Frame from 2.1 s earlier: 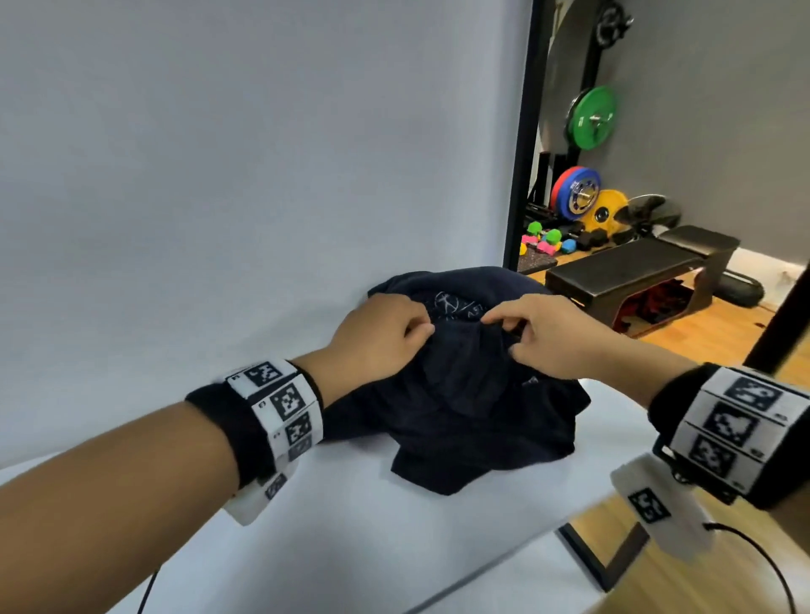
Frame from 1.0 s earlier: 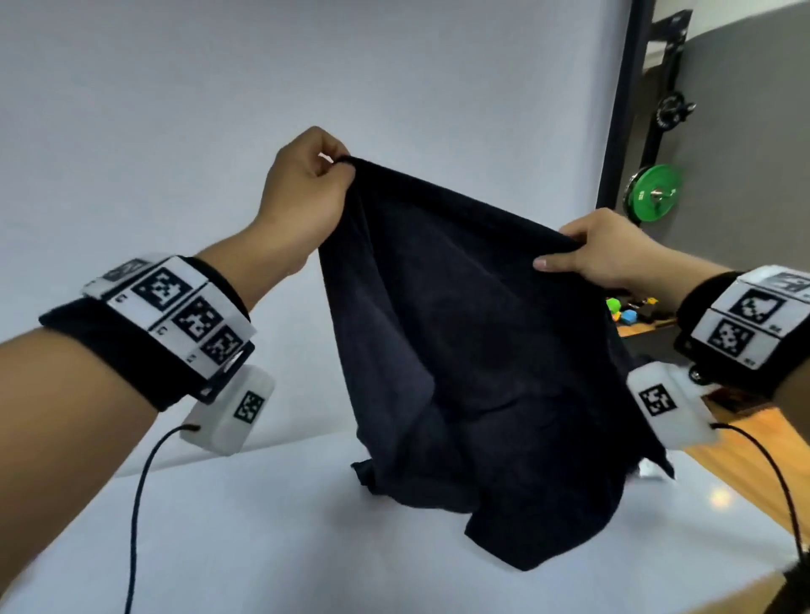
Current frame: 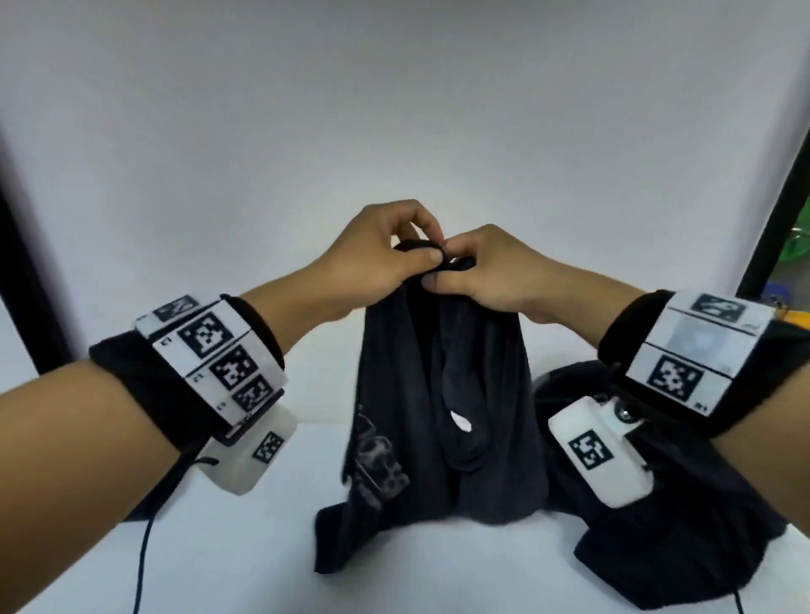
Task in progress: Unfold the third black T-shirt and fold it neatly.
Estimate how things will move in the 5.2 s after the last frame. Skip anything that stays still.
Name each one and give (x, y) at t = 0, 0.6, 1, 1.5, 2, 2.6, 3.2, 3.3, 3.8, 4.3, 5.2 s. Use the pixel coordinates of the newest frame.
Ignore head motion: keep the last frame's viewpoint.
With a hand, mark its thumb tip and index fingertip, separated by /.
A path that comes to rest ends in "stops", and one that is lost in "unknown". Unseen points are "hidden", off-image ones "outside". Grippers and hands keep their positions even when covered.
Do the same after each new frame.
black cloth with white logo: (437, 405) (459, 407) (421, 451) (390, 453) (384, 455) (382, 438) (338, 367) (330, 365) (357, 362) (351, 344) (327, 326)
left hand: (437, 253)/(438, 243) (304, 338)/(310, 351) (335, 287)/(341, 302) (377, 299)/(389, 298) (374, 306)/(385, 295) (391, 280)/(399, 268) (221, 208)/(225, 192) (209, 211)/(212, 197) (174, 228)/(181, 221) (160, 221)/(168, 221) (161, 263)/(165, 249)
right hand: (422, 278)/(426, 277) (533, 290)/(538, 297) (543, 270)/(522, 275) (408, 324)/(423, 317) (381, 316)/(393, 304) (412, 312)/(393, 319) (467, 340)/(479, 338) (478, 346)/(483, 345) (507, 280)/(498, 270) (523, 242)/(510, 241) (468, 251)/(471, 240)

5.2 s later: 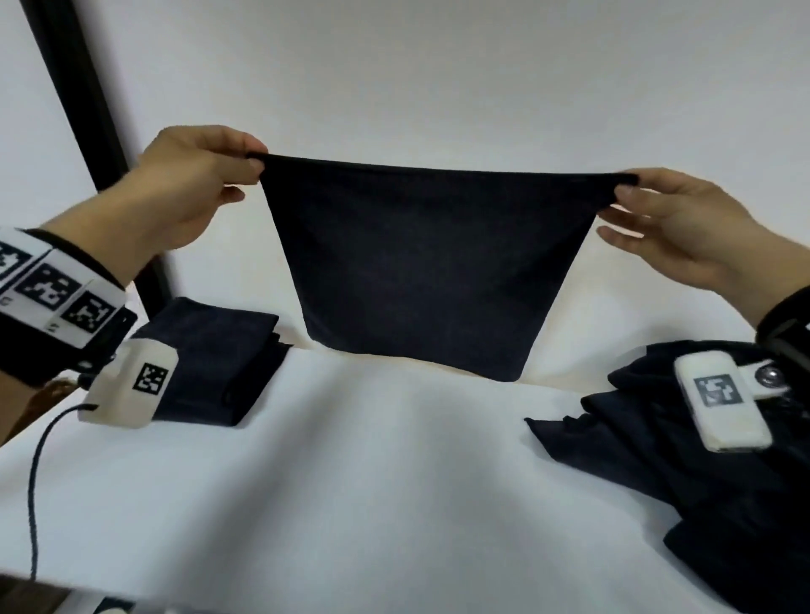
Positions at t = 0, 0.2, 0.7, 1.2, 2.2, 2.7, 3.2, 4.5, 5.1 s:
black cloth with white logo: (428, 263) (418, 333) (398, 501) (412, 466) (410, 509) (426, 525) (421, 520) (428, 534) (432, 565)
left hand: (260, 173)/(267, 156) (227, 294)/(224, 285) (199, 433)/(209, 436) (320, 459)/(327, 432) (410, 447)/(411, 397) (476, 467)/(470, 400) (457, 413)/(433, 372) outside/(366, 555) (382, 497)/(395, 554)
right hand: (609, 191)/(614, 178) (652, 314)/(624, 289) (590, 481)/(581, 472) (519, 502)/(496, 477) outside/(475, 600) outside outside outside (518, 543)/(493, 546)

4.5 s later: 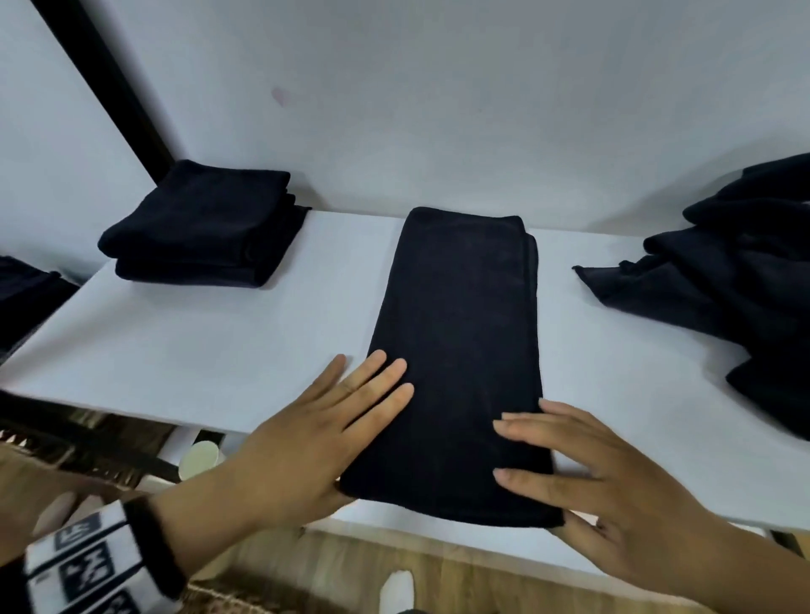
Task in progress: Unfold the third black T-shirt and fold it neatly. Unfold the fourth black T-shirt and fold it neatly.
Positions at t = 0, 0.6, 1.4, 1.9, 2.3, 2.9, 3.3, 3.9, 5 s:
black cloth with white logo: (458, 367) (445, 379) (460, 305) (158, 126) (115, 179) (92, 190) (100, 197) (194, 124) (194, 124)
black cloth with white logo: (753, 222) (753, 222) (753, 222) (753, 222) (753, 222) (753, 222) (753, 222) (753, 222) outside
left hand: (371, 499)/(400, 394) (402, 324)/(422, 382) (422, 281)/(393, 260) (198, 115)/(200, 116) (161, 168)/(164, 165) (181, 160)/(198, 156) (210, 188)/(208, 159) (366, 117)/(373, 125) outside
right hand: (535, 494)/(489, 474) (561, 370)/(531, 374) (506, 277)/(525, 290) (308, 122)/(303, 141) (231, 166)/(242, 182) (175, 192)/(221, 166) (190, 218)/(231, 184) (471, 209)/(469, 221) outside

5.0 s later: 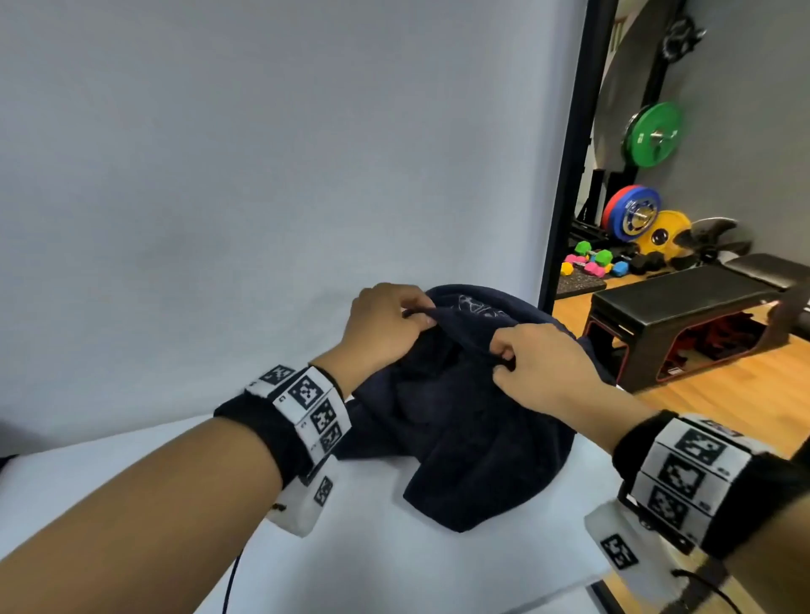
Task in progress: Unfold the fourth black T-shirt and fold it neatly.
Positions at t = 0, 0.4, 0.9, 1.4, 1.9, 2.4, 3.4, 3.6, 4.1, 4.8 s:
black cloth with white logo: (462, 361) (330, 302) (11, 490) outside outside outside outside (16, 453) (159, 432) outside
left hand: (433, 321)/(439, 322) (276, 159)/(282, 161) (95, 301)/(77, 257) outside outside outside outside outside (28, 312)/(47, 310) outside
right hand: (495, 367)/(490, 364) (401, 240)/(407, 238) (126, 246)/(96, 250) (26, 262)/(15, 262) (43, 410)/(37, 398) outside outside (136, 339)/(165, 311) (361, 368)/(368, 374) outside

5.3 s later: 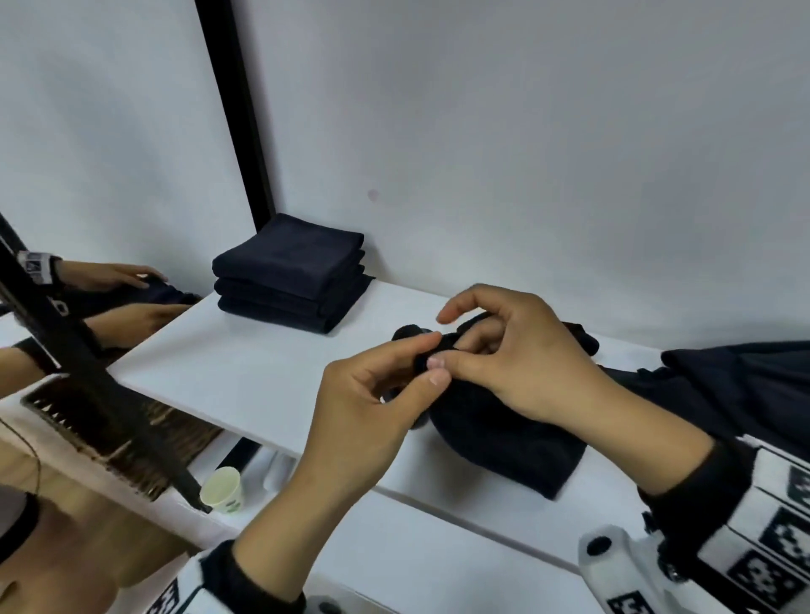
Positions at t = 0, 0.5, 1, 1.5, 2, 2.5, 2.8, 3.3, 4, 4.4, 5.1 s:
black cloth with white logo: (500, 424) (501, 393) (442, 364) (547, 229) (528, 246) (531, 178) (488, 343) (462, 420) (462, 443) (454, 439) (445, 445)
left hand: (437, 370)/(446, 339) (461, 349)/(473, 335) (342, 273)/(337, 256) (340, 101)/(345, 94) (363, 73)/(371, 57) (357, 76)/(359, 66) (310, 372)/(304, 362) (267, 466)/(268, 454) (274, 516)/(263, 524) (272, 530)/(266, 532) (270, 563)/(261, 557)
right hand: (428, 359)/(438, 331) (494, 313)/(490, 314) (645, 284)/(639, 283) outside outside (799, 92)/(808, 76) (706, 433)/(697, 404) (713, 604)/(698, 565) (397, 306)/(396, 307) (390, 314)/(390, 307) (357, 315)/(359, 307)

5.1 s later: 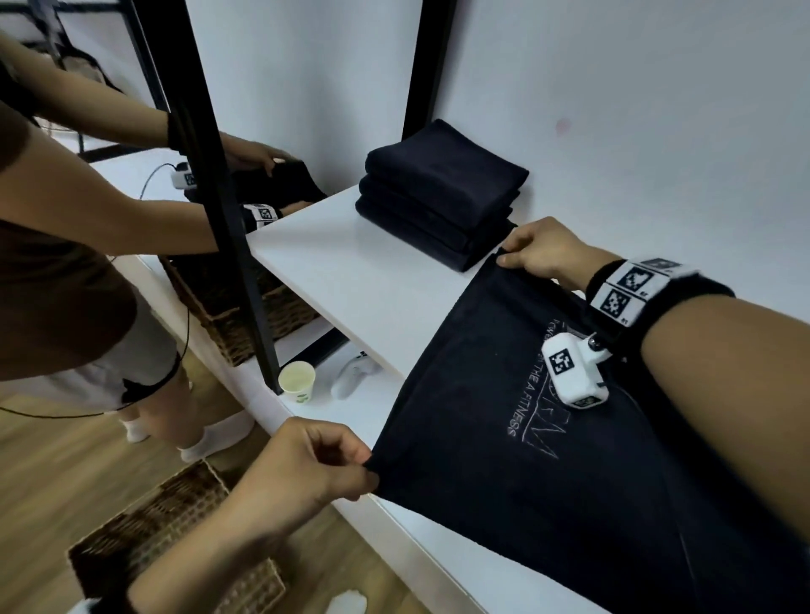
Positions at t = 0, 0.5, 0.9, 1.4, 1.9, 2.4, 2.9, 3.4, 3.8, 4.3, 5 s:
black cloth with white logo: (582, 443) (573, 445) (530, 387) outside outside outside outside (670, 451) (626, 400) (656, 432) (641, 448)
left hand: (380, 492)/(372, 482) (357, 483)/(353, 470) (325, 240)/(353, 237) outside outside outside (753, 16)/(727, 27) (499, 310)/(484, 310) (546, 274)/(542, 256) (558, 318)/(611, 319) (697, 417)/(695, 363)
right hand: (494, 262)/(501, 254) (488, 272)/(492, 262) (687, 206)/(670, 166) unknown

